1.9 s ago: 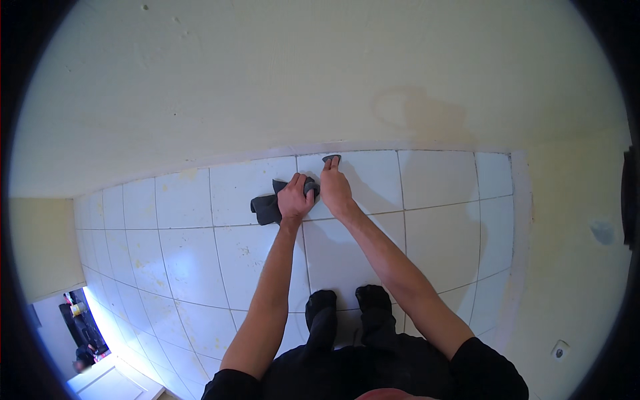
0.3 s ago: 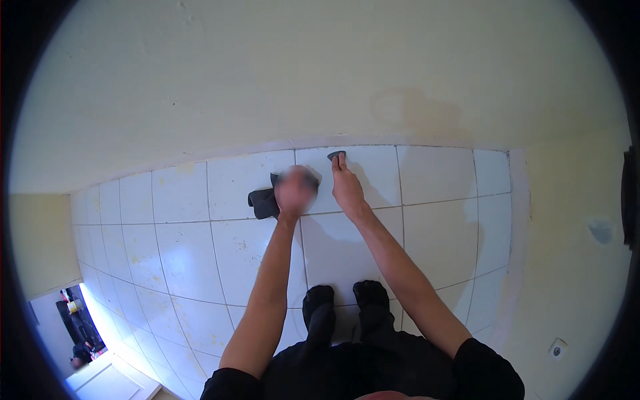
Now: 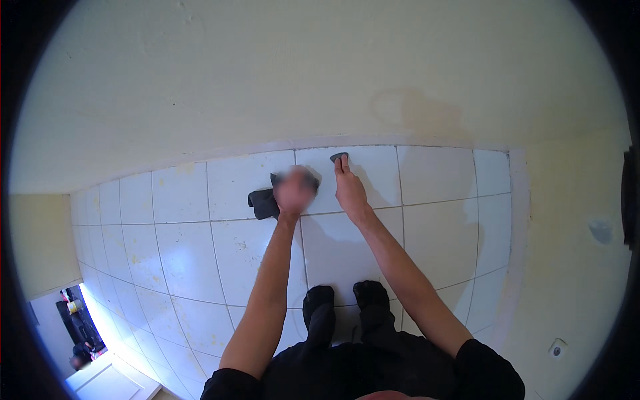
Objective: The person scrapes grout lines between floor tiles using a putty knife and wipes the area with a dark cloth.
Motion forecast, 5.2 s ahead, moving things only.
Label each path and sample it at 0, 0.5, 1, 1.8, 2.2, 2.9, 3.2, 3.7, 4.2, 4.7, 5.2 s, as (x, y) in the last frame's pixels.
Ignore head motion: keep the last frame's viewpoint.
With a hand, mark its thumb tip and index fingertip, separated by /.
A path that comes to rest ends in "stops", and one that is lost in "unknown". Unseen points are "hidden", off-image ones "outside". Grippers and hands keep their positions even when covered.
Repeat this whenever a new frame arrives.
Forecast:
dark gray cloth: (275, 196) (285, 200) (327, 176) (263, 216) (266, 237) (317, 172) (274, 178) (318, 178) (291, 171) (285, 176) (284, 175)
putty knife: (341, 161) (358, 162) (383, 178) (274, 225) (284, 229) (352, 208) (364, 199) (358, 198) (367, 197) (363, 157) (362, 153)
left hand: (309, 184)/(305, 173) (316, 192)/(311, 176) (353, 168)/(352, 153) (251, 207)/(266, 205) (260, 228)/(272, 223) (343, 166)/(343, 152) (298, 167)/(296, 152) (342, 188)/(352, 174) (317, 165)/(317, 151) (310, 172)/(310, 157) (310, 171)/(311, 156)
right hand: (343, 182)/(341, 161) (363, 184)/(358, 161) (389, 198)/(385, 177) (306, 234)/(279, 227) (300, 242)/(287, 238) (372, 225)/(355, 210) (377, 215)/(366, 198) (372, 219)/(359, 200) (378, 214)/(369, 197) (363, 178)/(363, 158) (362, 171)/(362, 155)

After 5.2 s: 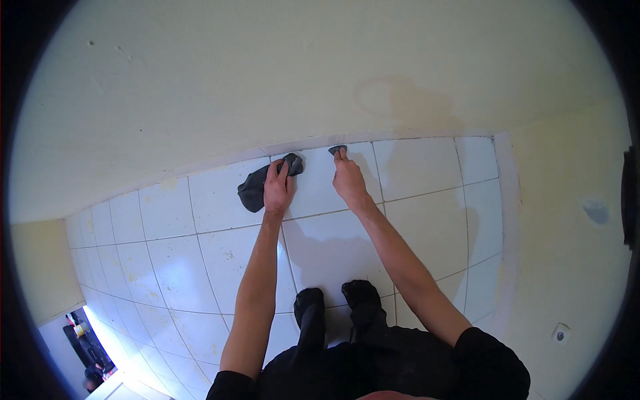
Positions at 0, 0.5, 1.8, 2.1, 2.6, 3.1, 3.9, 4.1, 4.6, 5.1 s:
dark gray cloth: (263, 183) (264, 183) (264, 182) (298, 178) (304, 171) (281, 184) stops
putty knife: (339, 153) (339, 156) (340, 155) (365, 176) (364, 171) (344, 156) stops
left hand: (288, 177)/(287, 162) (288, 178)/(288, 163) (289, 176)/(288, 162) (329, 185)/(336, 170) (336, 163)/(334, 153) (315, 172)/(312, 156) stops
right hand: (340, 171)/(339, 155) (342, 172)/(340, 156) (342, 168)/(341, 155) (369, 192)/(363, 176) (369, 192)/(364, 172) (350, 177)/(344, 157) (348, 169)/(344, 153) stops

